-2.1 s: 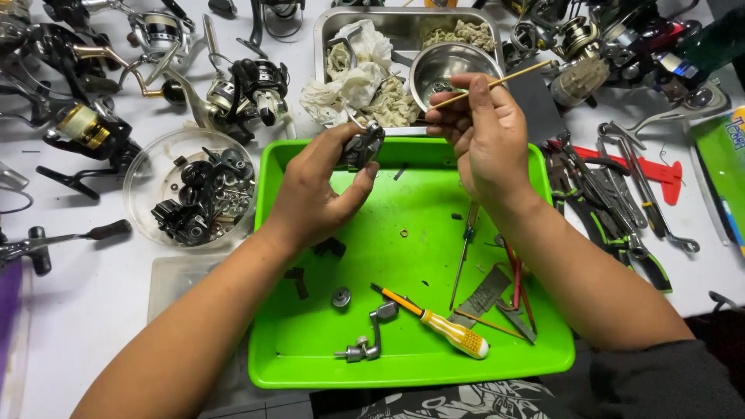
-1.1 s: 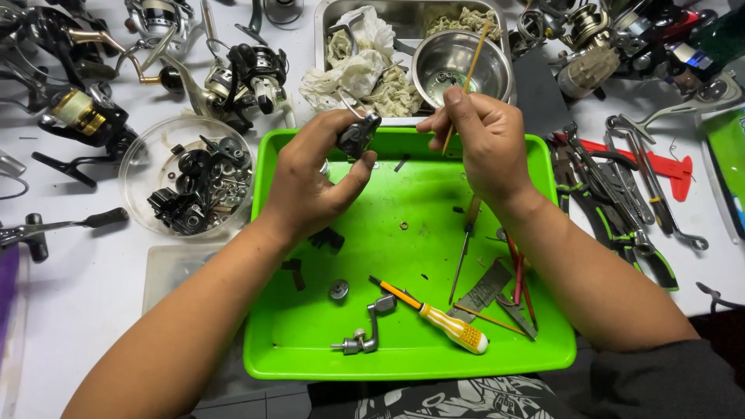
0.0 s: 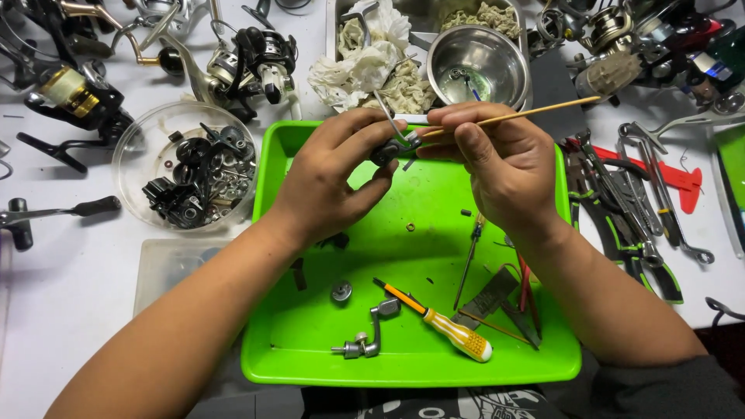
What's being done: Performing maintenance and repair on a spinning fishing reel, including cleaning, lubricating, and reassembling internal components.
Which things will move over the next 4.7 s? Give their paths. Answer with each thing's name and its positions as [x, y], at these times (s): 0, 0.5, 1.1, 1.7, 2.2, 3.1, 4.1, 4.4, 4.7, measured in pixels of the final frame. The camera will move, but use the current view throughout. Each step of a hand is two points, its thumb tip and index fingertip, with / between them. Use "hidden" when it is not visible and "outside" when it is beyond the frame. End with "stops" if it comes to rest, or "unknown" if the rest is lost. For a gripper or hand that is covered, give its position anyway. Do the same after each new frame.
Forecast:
thin wooden stick: [510, 116] [508, 122] [513, 126] [515, 125] [515, 125] [513, 131] [514, 125] [511, 137] [501, 147]
right hand: [462, 131]/[445, 123] [453, 139]/[441, 139] [456, 140]/[440, 142] [456, 140]/[443, 141] [455, 141]/[442, 143] [453, 143]/[440, 144] [453, 139]/[442, 135] [449, 149]/[442, 140] [438, 149]/[434, 142]

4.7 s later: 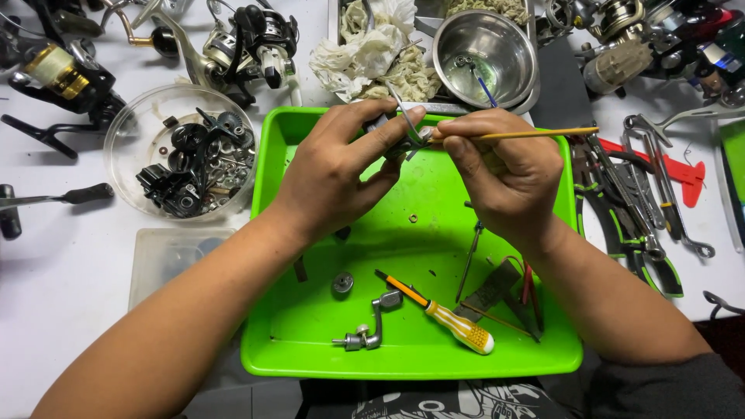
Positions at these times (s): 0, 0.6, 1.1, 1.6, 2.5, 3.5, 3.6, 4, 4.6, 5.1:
thin wooden stick: [514, 135] [521, 120] [525, 119] [524, 119] [531, 116] [529, 132] [526, 138] [520, 157] [521, 158] [511, 168]
left hand: [395, 153]/[418, 111] [394, 155]/[419, 113] [396, 156]/[422, 115] [395, 158]/[421, 114] [410, 167]/[424, 122] stops
right hand: [449, 136]/[444, 129] [457, 128]/[448, 129] [460, 127]/[452, 127] [460, 127]/[451, 128] [470, 126]/[460, 119] [461, 137]/[454, 126] [457, 138]/[452, 129] [454, 143]/[449, 140] stops

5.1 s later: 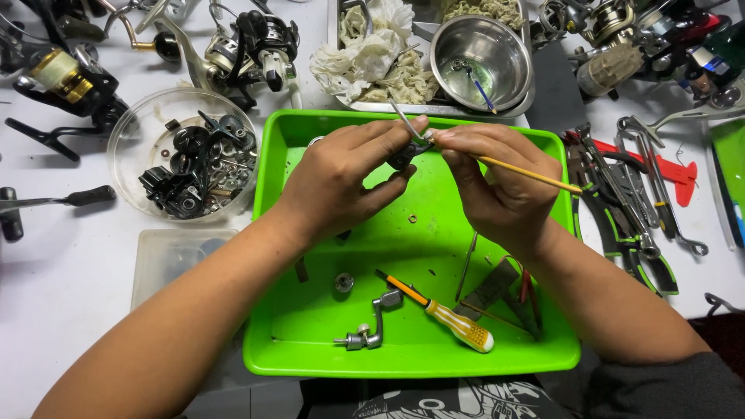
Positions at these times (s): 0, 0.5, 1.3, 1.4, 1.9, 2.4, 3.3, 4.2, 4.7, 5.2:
dark reel rotor with wire bail: [403, 150] [404, 150] [355, 97] [353, 91] [383, 111] [418, 174] [387, 131] [377, 121] [383, 132] [390, 147]
thin wooden stick: [508, 166] [514, 154] [444, 193] [442, 215] [414, 271] stops
thin wooden stick: [495, 317] [495, 317] [495, 317] [495, 317] [495, 317] [495, 317] [495, 317] [498, 314] [499, 291] [501, 100]
left hand: [407, 167]/[423, 123] [406, 167]/[423, 127] [353, 108]/[359, 66] [339, 101]/[354, 64] [376, 136]/[390, 93] [414, 209]/[434, 145] [402, 164]/[406, 114] [396, 147]/[395, 102] [392, 161]/[404, 113] [393, 178]/[409, 140]
right hand: [448, 145]/[442, 140] [452, 139]/[447, 137] [453, 217]/[439, 191] [458, 240]/[445, 218] [449, 208]/[446, 178] [445, 165]/[437, 144] [528, 104]/[520, 145] [497, 313]/[507, 306] [496, 290]/[500, 289] [482, 127]/[484, 87]

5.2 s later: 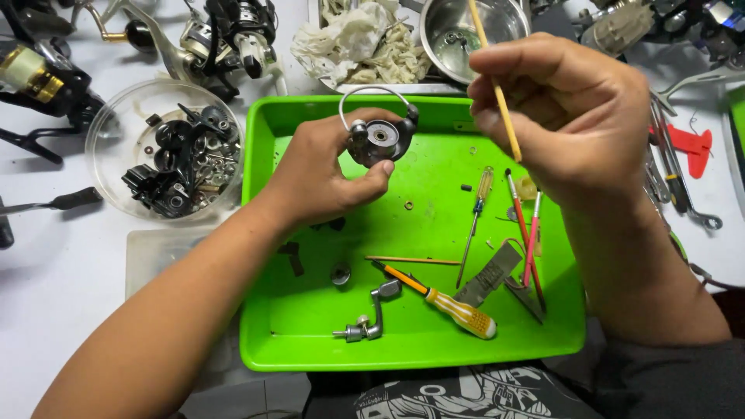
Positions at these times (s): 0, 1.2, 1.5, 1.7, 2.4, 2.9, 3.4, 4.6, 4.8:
dark reel rotor with wire bail: [380, 135] [382, 138] [383, 137] [382, 134] [382, 132] [384, 136] [371, 125] [371, 149] [369, 148]
thin wooden stick: [495, 79] [465, 124] [452, 135] [458, 130] [448, 145] [457, 140] [452, 135] [438, 167] [429, 173]
left hand: [385, 168]/[400, 126] [387, 172]/[396, 127] [389, 169]/[391, 128] [389, 165]/[389, 123] [394, 162]/[393, 117] [389, 166]/[395, 120] [368, 134]/[381, 113] [351, 120]/[369, 134] [349, 119]/[369, 135]
right hand: [476, 109]/[477, 65] [442, 131]/[450, 126] [427, 140]/[435, 135] [432, 131]/[437, 132] [422, 141]/[426, 142] [427, 134]/[440, 135] [420, 141]/[429, 135] [413, 168]/[419, 167] [403, 172]/[404, 171]

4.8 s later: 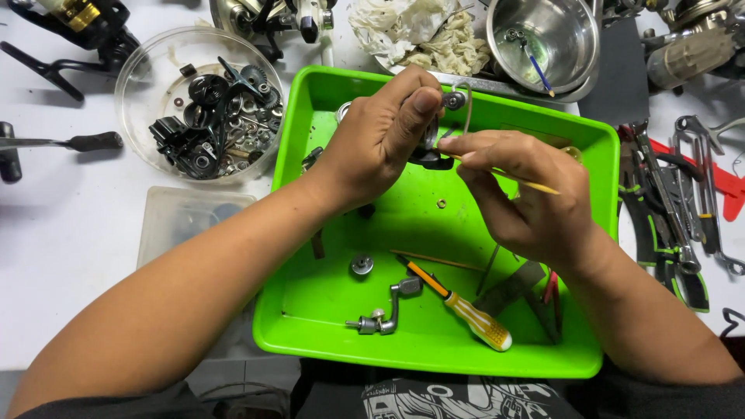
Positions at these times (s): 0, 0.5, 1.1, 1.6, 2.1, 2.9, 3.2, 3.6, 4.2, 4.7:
thin wooden stick: [501, 172] [498, 176] [507, 176] [499, 187] [516, 184] [506, 181] stops
left hand: [429, 99]/[432, 121] [438, 102]/[441, 115] [445, 107]/[445, 117] [445, 102]/[444, 116] [452, 112]/[450, 116] [450, 106]/[454, 111] [451, 108]/[451, 115] [449, 106]/[450, 111] [448, 109]/[451, 106] [443, 104]/[446, 114]
right hand: [462, 166]/[468, 165] [464, 167]/[468, 165] [470, 170]/[480, 171] [457, 175]/[465, 174] [474, 172]/[492, 181] [461, 164]/[473, 177] [459, 164]/[471, 176] [453, 178]/[462, 177] [454, 174]/[464, 179] [454, 165]/[468, 173]

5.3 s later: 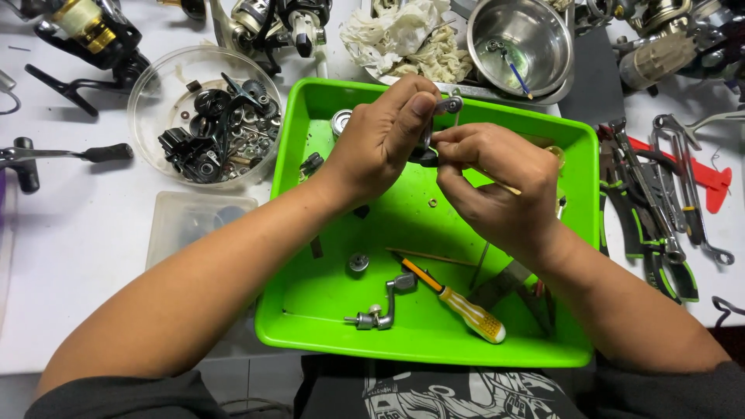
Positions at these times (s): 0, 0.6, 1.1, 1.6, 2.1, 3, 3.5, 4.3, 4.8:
dark reel rotor with wire bail: [430, 135] [426, 135] [424, 131] [424, 110] [431, 105] [436, 100] [437, 101] [437, 88] [441, 96]
thin wooden stick: [483, 175] [478, 173] [477, 165] [504, 136] [504, 121] [543, 112] [518, 121] [540, 115] [506, 141]
left hand: [426, 101]/[434, 117] [422, 98]/[430, 118] [419, 95]/[425, 114] [411, 80]/[431, 86] [415, 86]/[410, 86] [422, 94]/[411, 82] [429, 107]/[411, 90] [412, 87]/[404, 77] [419, 101]/[407, 86]
right hand: [443, 153]/[443, 162] [439, 155]/[445, 163] [434, 151]/[442, 159] [465, 128]/[473, 128] [467, 118]/[484, 120] [495, 105]/[525, 110] [476, 111]/[491, 119] [496, 113]/[515, 108] [466, 131]/[475, 134]

